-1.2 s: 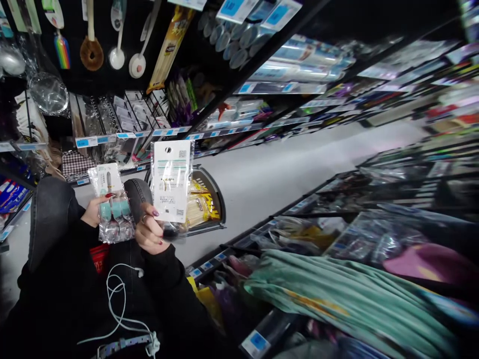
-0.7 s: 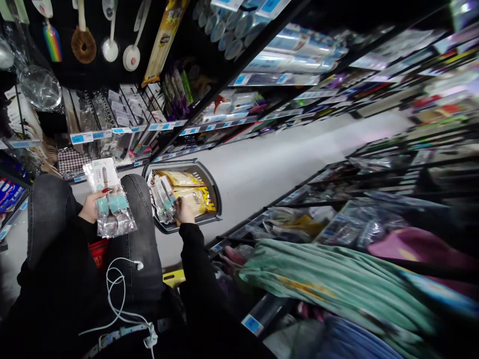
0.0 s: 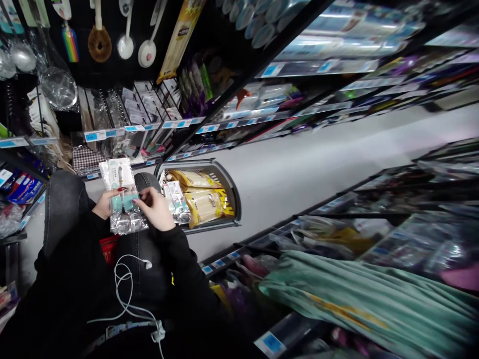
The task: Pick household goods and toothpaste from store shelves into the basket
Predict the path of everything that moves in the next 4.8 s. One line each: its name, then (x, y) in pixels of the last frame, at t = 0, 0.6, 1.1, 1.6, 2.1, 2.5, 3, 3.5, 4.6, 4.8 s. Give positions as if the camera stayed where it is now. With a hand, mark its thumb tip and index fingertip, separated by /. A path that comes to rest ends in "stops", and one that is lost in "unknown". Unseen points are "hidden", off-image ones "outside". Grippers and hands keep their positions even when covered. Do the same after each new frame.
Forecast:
packaged spoon with teal label: hidden (129, 194) (130, 195) (135, 197) (170, 208) (180, 207) (181, 197) (176, 199) stops
packaged spoon with teal label: hidden hidden hidden hidden hidden hidden hidden hidden (153, 204) (182, 198)
right hand: (133, 199)/(140, 196) (132, 197)/(139, 189) (138, 195)/(139, 191) (153, 196)/(155, 201) (170, 204)/(163, 215) (166, 204)/(158, 213) (196, 193)/(192, 194) (188, 193)/(187, 192) (155, 200)/(158, 208) (174, 207)/(166, 213)

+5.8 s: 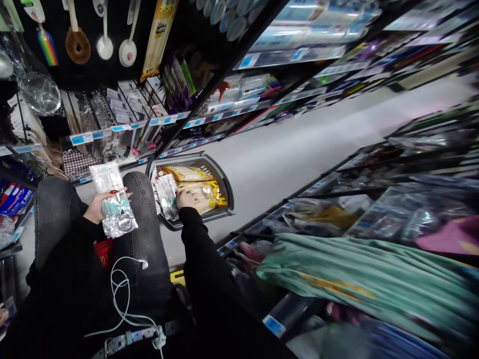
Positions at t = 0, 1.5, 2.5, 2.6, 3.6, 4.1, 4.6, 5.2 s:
packaged spoon with teal label: hidden (144, 200) (170, 196) stops
packaged spoon with teal label: hidden hidden hidden hidden (137, 187) (143, 196) (175, 190) (185, 179)
right hand: (179, 193)/(183, 194) (147, 205)/(151, 206) (178, 194)/(183, 195) (178, 193)/(183, 195) (136, 194)/(142, 198) (148, 201)/(152, 210) (166, 215)/(169, 220) (189, 184)/(186, 191)

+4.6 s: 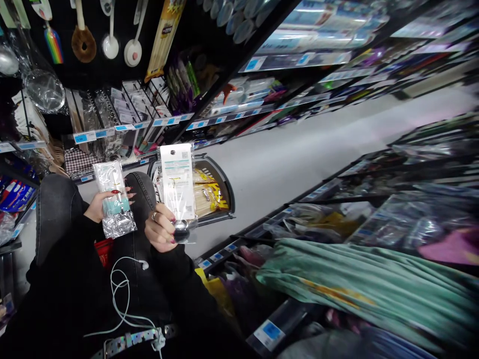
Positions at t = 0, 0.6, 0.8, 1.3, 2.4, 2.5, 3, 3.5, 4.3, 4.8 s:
packaged spoon with teal label: (178, 190) (187, 180) (172, 195) (170, 196) (173, 197) (173, 197) hidden hidden hidden hidden
packaged spoon with teal label: hidden hidden hidden hidden (138, 191) (142, 190) (177, 194) (172, 196) (169, 197) (173, 198)
right hand: (170, 216)/(172, 220) (191, 185)/(188, 192) (185, 193)/(184, 197) (183, 197)/(185, 199) (136, 191)/(142, 194) (139, 191)/(143, 193) (169, 202)/(164, 207) unknown

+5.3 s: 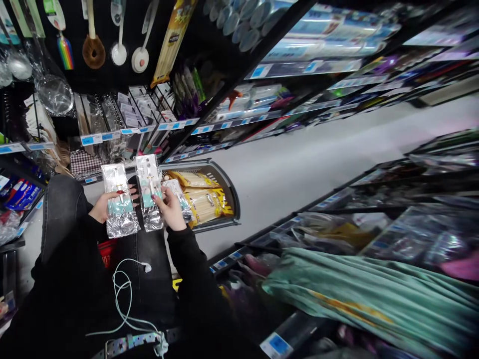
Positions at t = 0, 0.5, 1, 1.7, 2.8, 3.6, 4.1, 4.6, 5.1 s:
packaged spoon with teal label: (150, 192) (180, 195) (173, 190) (174, 199) (176, 201) hidden hidden hidden hidden
packaged spoon with teal label: hidden hidden hidden hidden (131, 197) (182, 189) (179, 197) stops
right hand: (152, 195)/(154, 193) (180, 211)/(166, 206) (180, 189)/(176, 195) (186, 198)/(189, 198) (134, 199)/(139, 201) (174, 204)/(164, 211) (194, 196)/(193, 200) (190, 198)/(196, 200) (119, 206)/(132, 193)

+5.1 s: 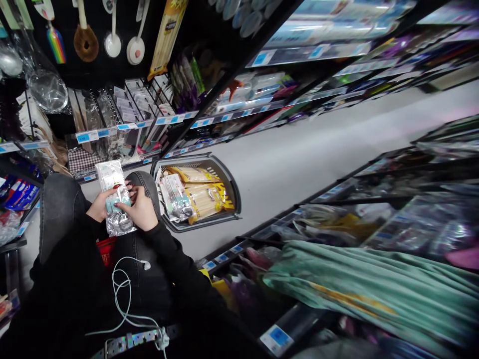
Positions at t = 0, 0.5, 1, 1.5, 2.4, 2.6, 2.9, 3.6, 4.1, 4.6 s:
packaged spoon with teal label: hidden (132, 192) (162, 190) (181, 191) (175, 195) (176, 197) (176, 197) (176, 197) hidden hidden
packaged spoon with teal label: hidden hidden hidden hidden hidden hidden hidden (141, 186) (190, 190) (186, 181)
right hand: (116, 205)/(130, 191) (131, 196)/(137, 193) (160, 192)/(160, 204) (170, 202)/(167, 209) (188, 193)/(192, 197) (188, 190)/(188, 194) (135, 199)/(144, 194) (138, 191)/(146, 186) (176, 192)/(169, 195) (194, 180)/(190, 185)

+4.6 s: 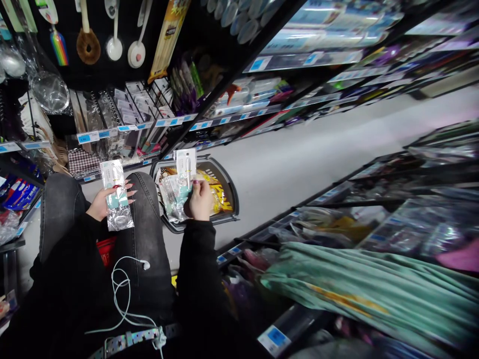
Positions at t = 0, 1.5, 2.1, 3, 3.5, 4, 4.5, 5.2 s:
packaged spoon with teal label: (185, 182) (179, 196) hidden hidden hidden hidden hidden hidden
packaged spoon with teal label: hidden (127, 192) (194, 183) (177, 196) (174, 196) (179, 194) (179, 194) hidden
packaged spoon with teal label: hidden hidden (117, 194) (117, 194) (117, 194) (116, 193) (158, 194) (191, 184)
right hand: (193, 181)/(189, 185) (129, 195)/(135, 191) (179, 198)/(168, 191) (189, 195)/(189, 196) (183, 190)/(182, 191) (123, 204)/(125, 203) (164, 211)/(163, 215) (201, 194)/(201, 203)

